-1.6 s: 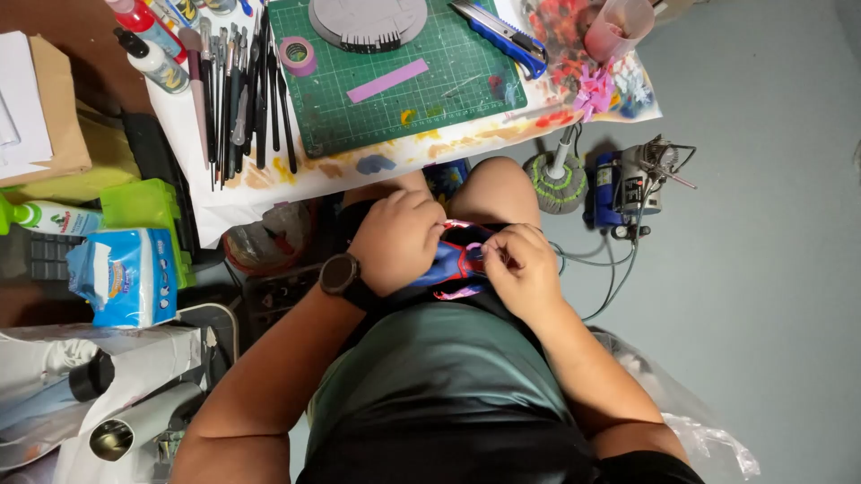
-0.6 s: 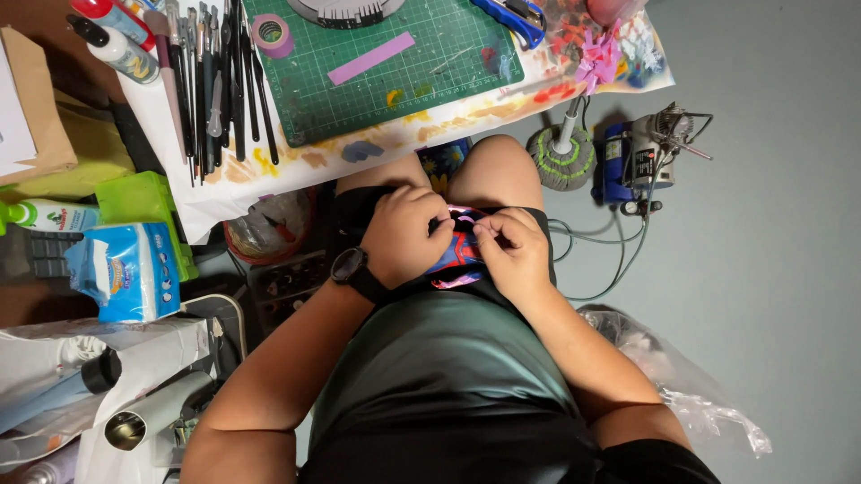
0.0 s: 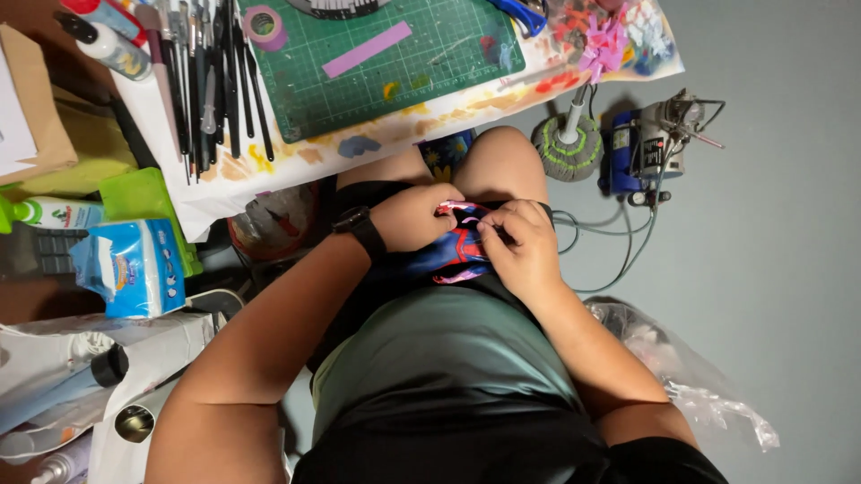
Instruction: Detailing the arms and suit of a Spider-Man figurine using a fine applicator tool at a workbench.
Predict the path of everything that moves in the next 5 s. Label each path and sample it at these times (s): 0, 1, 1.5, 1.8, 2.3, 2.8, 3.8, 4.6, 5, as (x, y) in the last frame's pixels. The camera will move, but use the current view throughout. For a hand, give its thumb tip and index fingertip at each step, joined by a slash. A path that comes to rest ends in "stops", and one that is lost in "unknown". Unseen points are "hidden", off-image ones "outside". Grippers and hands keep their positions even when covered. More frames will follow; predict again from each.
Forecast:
large red and blue Spider-Man figurine: (463, 247) (507, 192) (480, 231) (472, 235) (476, 236) (483, 236) (480, 234) (486, 231) (489, 231)
thin sliver of pink masking tape: (482, 223) (488, 221) (433, 247) (427, 250) (429, 252) (435, 249) hidden hidden hidden
left hand: (456, 218)/(462, 202) (449, 193)/(453, 197) (460, 273)/(441, 233) (440, 251)/(443, 201) (446, 262)/(449, 201) (441, 253)/(450, 201) (443, 254)/(451, 197) (445, 249)/(459, 196) (448, 248)/(460, 201)
right hand: (484, 220)/(485, 224) (506, 223)/(514, 212) (447, 247)/(466, 241) (446, 244)/(459, 243) (451, 238)/(459, 244) (450, 235)/(460, 242) (446, 231)/(462, 234) (448, 232)/(463, 232) (453, 230)/(465, 231)

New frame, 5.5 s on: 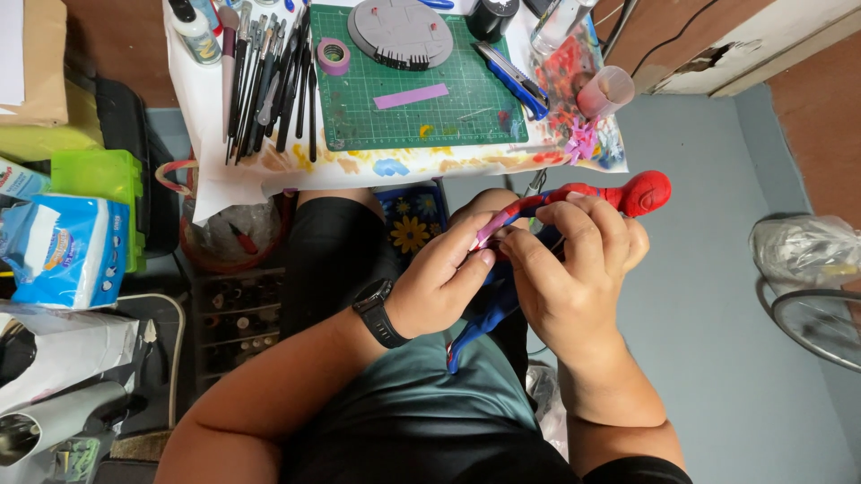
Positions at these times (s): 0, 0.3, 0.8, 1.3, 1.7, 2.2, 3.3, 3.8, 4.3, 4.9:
left hand: (493, 247)/(511, 213) (493, 247)/(509, 212) (489, 246)/(505, 219) (492, 246)/(505, 228) (497, 246)/(504, 230) (498, 244)/(505, 230) (497, 245)/(504, 230) (507, 258)/(511, 230) (499, 252)/(511, 229) (493, 246)/(508, 232)
right hand: (507, 232)/(515, 236) (507, 230)/(515, 235) (510, 229)/(515, 234) (516, 226)/(521, 233) (522, 223)/(524, 231) (524, 225)/(525, 233) (523, 231)/(525, 237) (515, 234)/(518, 237) stops

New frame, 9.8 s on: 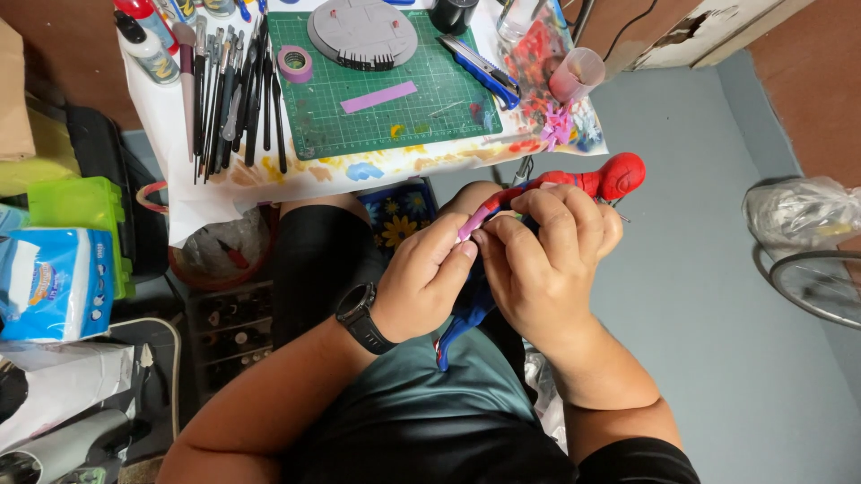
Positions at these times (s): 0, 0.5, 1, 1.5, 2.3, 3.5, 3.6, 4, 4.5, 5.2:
large red and blue Spider-Man figurine: (518, 226) (516, 226) (515, 227) (513, 228) (513, 225) (515, 223) (517, 222) (520, 223) (506, 205) (500, 197)
left hand: (469, 239)/(481, 231) (467, 241)/(480, 230) (468, 238)/(476, 235) (467, 240)/(476, 233) (469, 242)/(478, 231) (467, 233)/(471, 231) (465, 233)/(472, 232) (455, 221)/(470, 221) (437, 210)/(452, 205) (433, 211)/(443, 200)
right hand: (491, 223)/(496, 223) (487, 224)/(495, 224) (489, 223)/(495, 227) (485, 224)/(494, 227) (479, 223)/(494, 220) (488, 215)/(495, 224) (490, 213)/(495, 223) (513, 233)/(514, 226) (459, 222)/(462, 210) (453, 212)/(454, 201)

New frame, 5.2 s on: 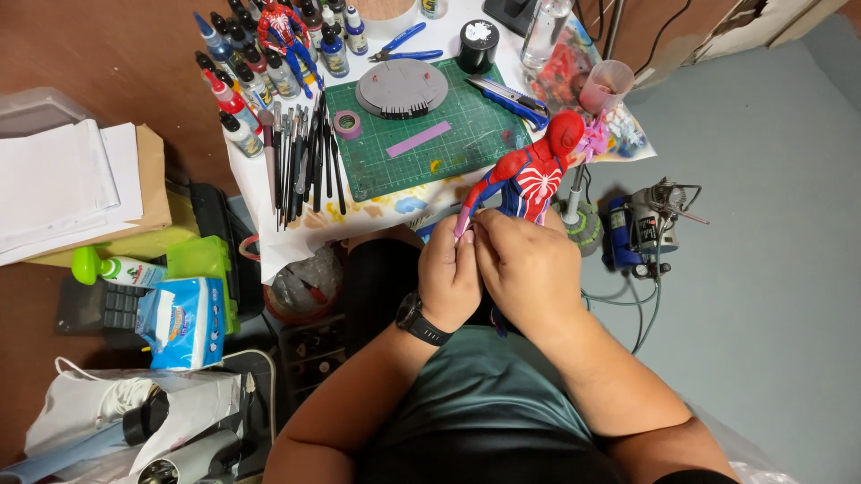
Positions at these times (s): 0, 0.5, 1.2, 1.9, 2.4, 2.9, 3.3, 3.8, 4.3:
large red and blue Spider-Man figurine: (523, 210) (528, 211) (529, 210) (518, 240) (565, 261) (585, 271) (576, 268) (580, 283) (580, 284)
left hand: (464, 230)/(473, 219) (471, 232)/(475, 214) (472, 232)/(478, 215) (463, 226)/(482, 234) (516, 237)/(534, 247) (519, 243)/(539, 245) (516, 253)/(525, 250) (515, 257)/(514, 258) (502, 269)/(517, 260)
right hand: (480, 228)/(480, 218) (480, 230)/(483, 220) (481, 231)/(485, 220) (694, 254)/(689, 240) (674, 196)/(668, 188) (612, 221)/(604, 214) (582, 207)/(567, 196) (552, 243)/(530, 230) (546, 245)/(531, 234)

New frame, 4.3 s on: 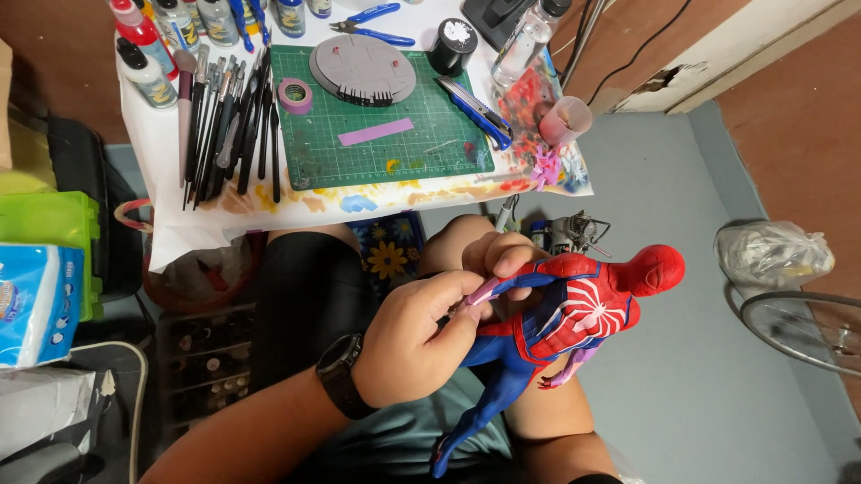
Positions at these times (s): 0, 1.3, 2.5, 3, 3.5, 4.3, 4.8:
large red and blue Spider-Man figurine: (545, 336) (509, 279) (486, 297) (480, 290) (484, 291) (500, 287) (503, 286)
left hand: (467, 309)/(484, 301) (453, 280)/(460, 277) (427, 284)/(447, 297) (432, 299)/(461, 254) (437, 301)/(430, 318) stops
right hand: (513, 287)/(500, 273) (520, 263)/(517, 255) (599, 259)/(605, 257) (451, 287)/(453, 287) (448, 286)/(451, 286) (461, 293)/(458, 298) (462, 296)/(463, 305)

